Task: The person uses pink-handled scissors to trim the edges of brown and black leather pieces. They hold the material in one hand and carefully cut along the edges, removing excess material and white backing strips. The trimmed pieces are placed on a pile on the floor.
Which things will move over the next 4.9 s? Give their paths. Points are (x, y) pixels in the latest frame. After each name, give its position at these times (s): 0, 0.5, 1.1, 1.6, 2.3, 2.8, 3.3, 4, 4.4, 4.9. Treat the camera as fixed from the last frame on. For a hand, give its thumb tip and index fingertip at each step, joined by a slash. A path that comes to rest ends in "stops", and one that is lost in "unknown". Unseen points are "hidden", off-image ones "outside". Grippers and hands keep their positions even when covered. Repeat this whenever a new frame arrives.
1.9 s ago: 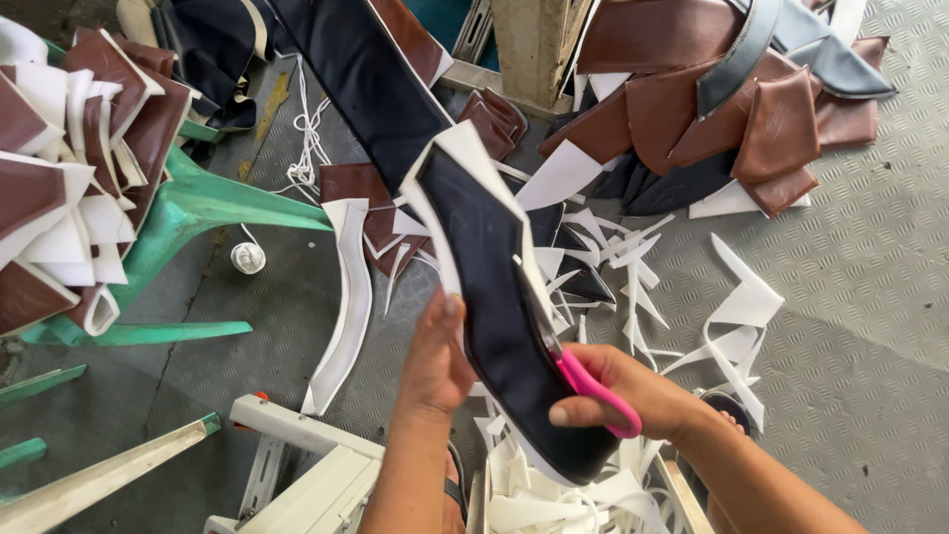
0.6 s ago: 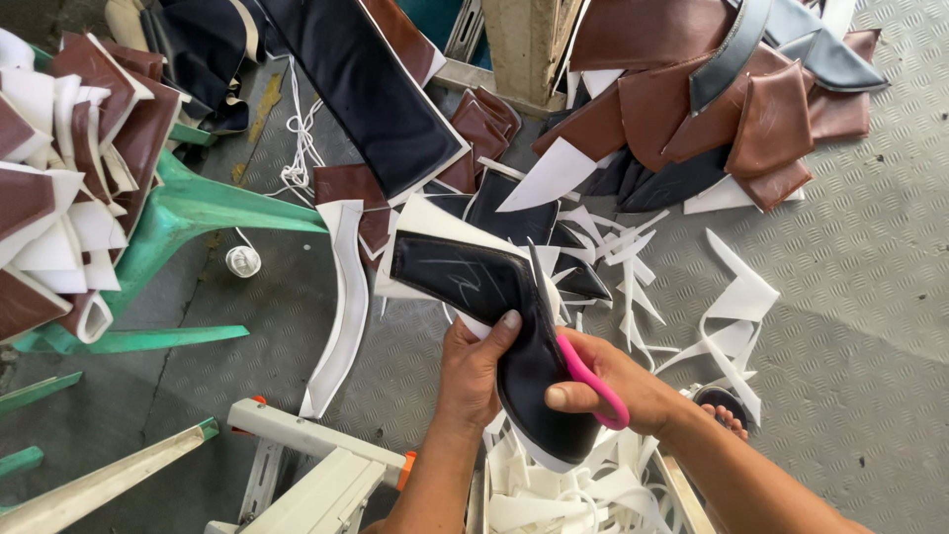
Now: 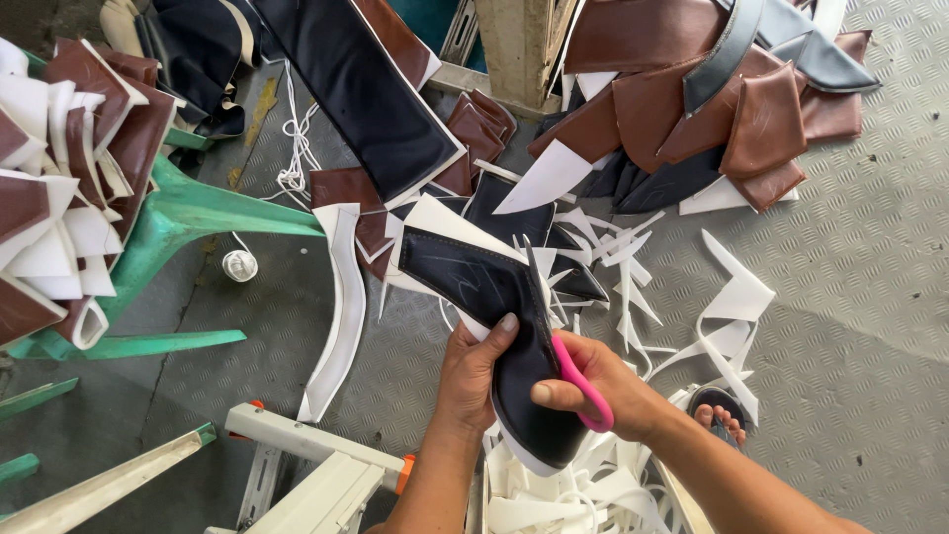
pink-handled scissors: (559, 346) (564, 341) (555, 368) (557, 355) (558, 354) (561, 351) (551, 366) (552, 351) (549, 351) (590, 310)
curved black leather piece with white backing: (515, 311) (518, 311) (478, 315) (482, 314) (485, 319) (498, 324) (491, 340) (503, 360) (493, 367) (533, 371)
left hand: (511, 319)/(516, 301) (518, 325)/(522, 310) (469, 330)/(474, 306) (479, 332)/(483, 311) (485, 340)/(489, 317) (494, 353)/(500, 333) (477, 316)/(465, 276) (503, 337)/(496, 296) (493, 341)/(491, 299) (534, 359)/(509, 304)
right hand: (538, 392)/(521, 362) (543, 385)/(522, 348) (559, 428)/(534, 392) (549, 404)/(539, 384) (547, 401)/(543, 384) (552, 403)/(545, 380) (540, 414)/(548, 397) (539, 405)/(522, 365) (533, 404)/(535, 382) (558, 354)/(561, 326)

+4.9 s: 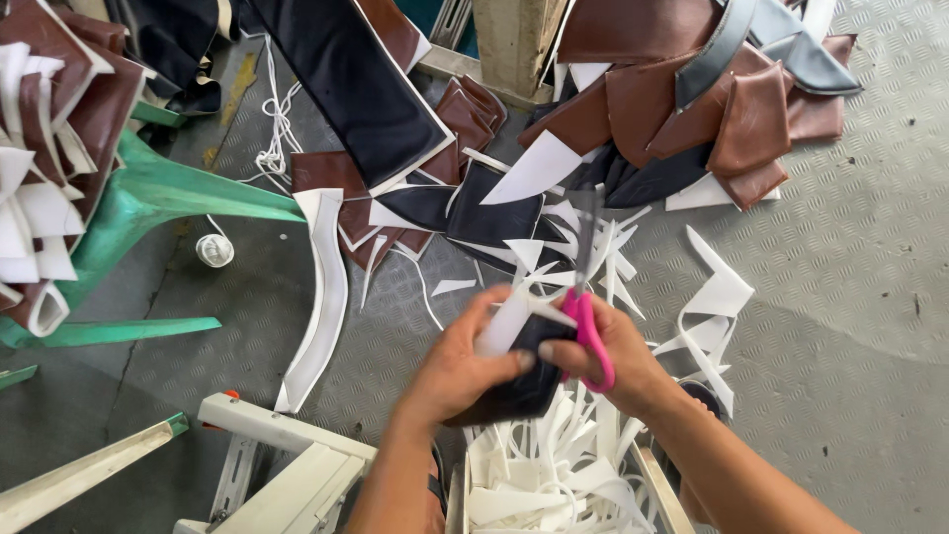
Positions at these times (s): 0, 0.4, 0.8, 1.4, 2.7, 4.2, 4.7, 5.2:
pink-handled scissors: (581, 303) (619, 293) (523, 362) (513, 366) (524, 372) (533, 370) (540, 376) (549, 377)
curved black leather piece with white backing: (522, 363) (526, 299) (413, 281) (423, 286) (418, 281) (447, 285) (439, 285) (451, 284)
left hand: (523, 351)/(499, 294) (553, 350)/(571, 342) (422, 286)/(403, 256) (455, 291)/(426, 264) (447, 302)/(436, 266) (479, 328)/(476, 291) (444, 306)/(445, 274) (467, 309)/(463, 275)
right hand: (548, 347)/(551, 318) (570, 312)/(578, 292) (510, 407)/(500, 382) (502, 415)/(492, 385) (526, 424)/(518, 404) (522, 416)/(523, 395) (534, 427)/(535, 403) (525, 412)/(527, 392)

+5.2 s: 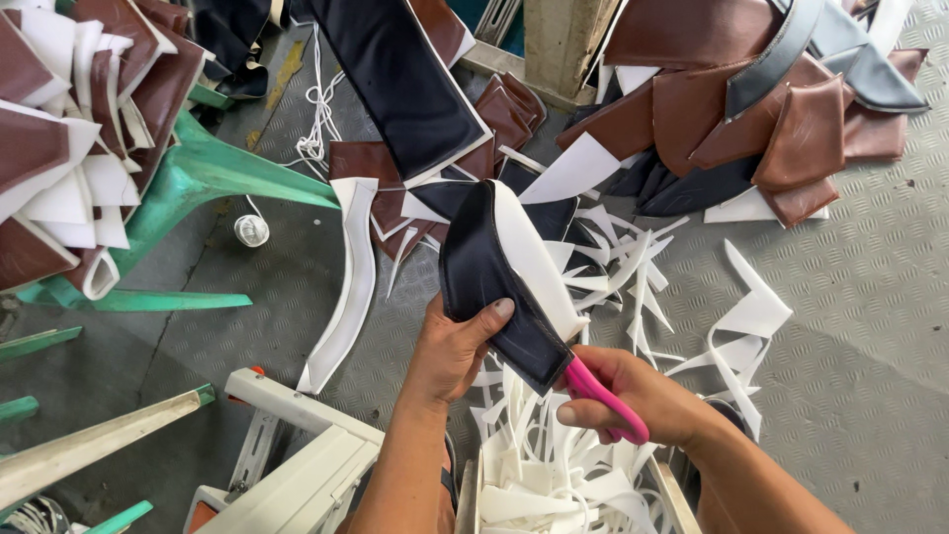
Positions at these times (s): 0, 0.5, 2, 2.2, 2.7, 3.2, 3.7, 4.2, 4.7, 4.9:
pink-handled scissors: (583, 380) (604, 381) hidden hidden (597, 366) (592, 362) (591, 361) (584, 377) stops
curved black leather piece with white backing: (491, 279) (513, 290) (542, 311) (544, 311) (538, 333) (545, 337) (544, 344) (491, 287) (496, 289) (497, 293)
left hand: (506, 304)/(502, 271) (531, 310)/(530, 284) (541, 319)/(537, 284) (544, 322)/(543, 289) (522, 304)/(514, 269) (528, 309)/(519, 272) (540, 327)/(541, 287) (499, 299)/(492, 258) (515, 315)/(509, 278) (515, 317)/(508, 277)
right hand: (557, 412)/(558, 393) (568, 404)/(554, 373) (569, 386)/(545, 351) (572, 383)/(548, 346) (561, 393)/(540, 364) (572, 395)/(551, 373) (597, 405)/(568, 383) (585, 429)/(573, 402) (579, 423)/(562, 392) (582, 419)/(565, 394)

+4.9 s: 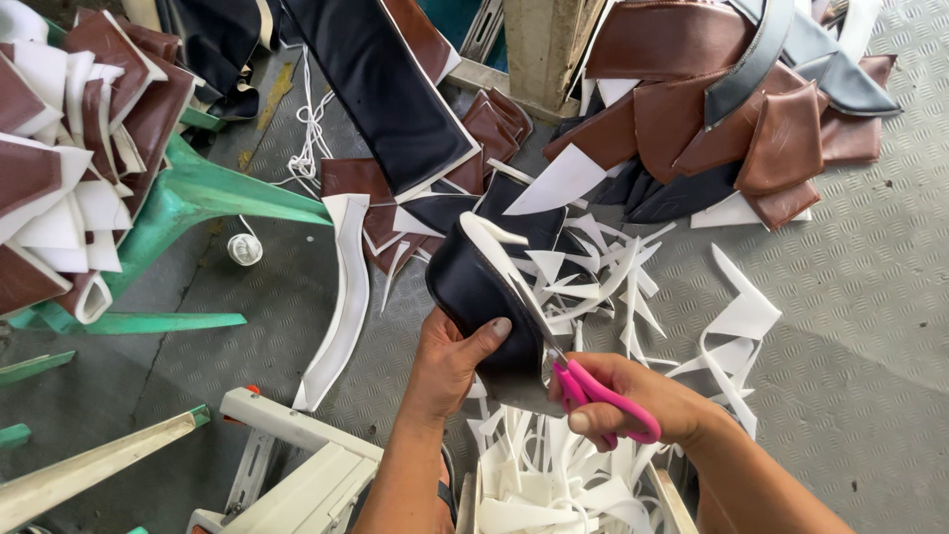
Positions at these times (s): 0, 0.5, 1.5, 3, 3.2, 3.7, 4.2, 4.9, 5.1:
curved black leather piece with white backing: (486, 301) (489, 300) (482, 296) (491, 298) (494, 306) (503, 305) (513, 308) (500, 303) (508, 317)
left hand: (505, 324)/(497, 284) (513, 327)/(506, 294) (512, 321)/(506, 292) (512, 320)/(505, 288) (512, 319)/(503, 283) (527, 328)/(519, 295) (521, 328)/(524, 298) (514, 323)/(505, 282) (513, 323)/(503, 282)

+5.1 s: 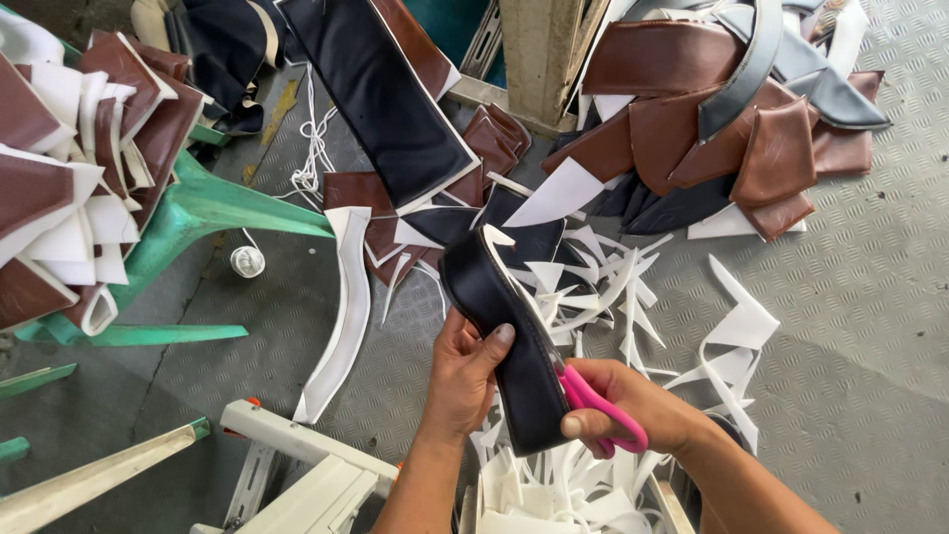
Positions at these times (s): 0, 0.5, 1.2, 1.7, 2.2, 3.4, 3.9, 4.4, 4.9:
pink-handled scissors: (571, 380) (574, 377) (560, 389) (555, 399) (553, 384) (551, 391) (556, 382) stops
curved black leather piece with white backing: (504, 323) (513, 325) (481, 315) (477, 311) (487, 304) (481, 316) (477, 291) (477, 290) (486, 293)
left hand: (509, 328)/(499, 289) (522, 337)/(516, 294) (474, 327)/(492, 294) (474, 328)/(473, 284) (491, 318)/(478, 293) (467, 304)/(472, 282) (495, 318)/(485, 290) (499, 319)/(492, 295) (482, 313)/(437, 266)
right hand: (566, 423)/(551, 409) (567, 422)/(555, 403) (540, 446)/(541, 364) (539, 457)/(540, 397) (546, 440)/(530, 400) (547, 439)/(550, 424) (550, 432)/(520, 392) (547, 431)/(523, 395) (540, 428)/(528, 411)

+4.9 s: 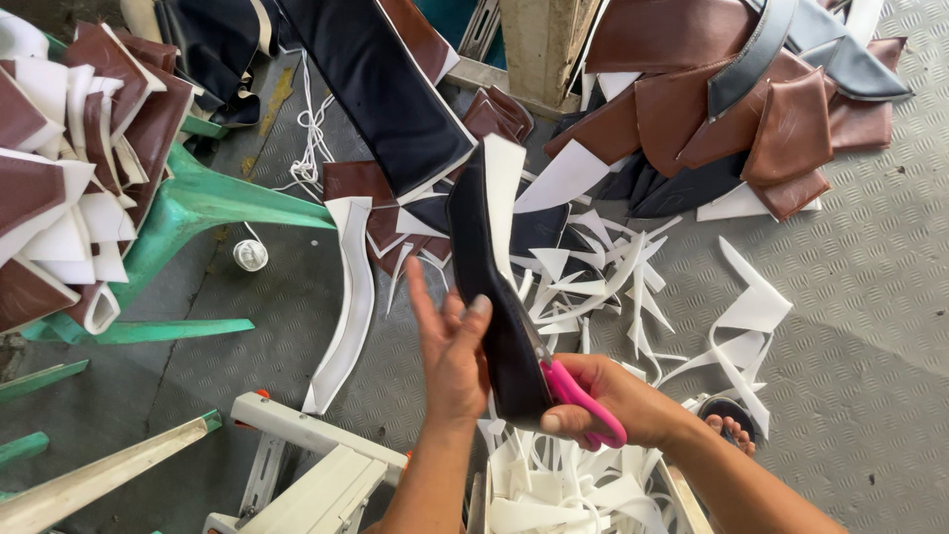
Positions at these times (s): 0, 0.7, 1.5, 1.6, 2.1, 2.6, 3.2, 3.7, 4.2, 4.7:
pink-handled scissors: (556, 375) (566, 364) (563, 367) (562, 365) (575, 352) (569, 357) (575, 344) (572, 341) (595, 340) outside
curved black leather piece with white backing: (489, 285) (503, 288) (506, 301) (508, 301) (532, 305) (534, 325) (544, 327) (541, 328) (551, 350) (695, 312)
left hand: (485, 306)/(440, 258) (518, 322)/(489, 274) (513, 314)/(490, 268) (516, 315)/(493, 269) (540, 328)/(522, 281) (526, 311)/(512, 269) (543, 325)/(532, 283) (542, 326)/(533, 284) (552, 342)/(535, 285) (688, 375)/(686, 343)
right hand: (546, 422)/(535, 404) (550, 408)/(533, 384) (549, 410)/(526, 381) (545, 408)/(530, 386) (557, 389)/(536, 365) (552, 397)/(532, 375) (562, 384)/(537, 356) (555, 376)/(542, 360) (563, 385)/(569, 350) outside

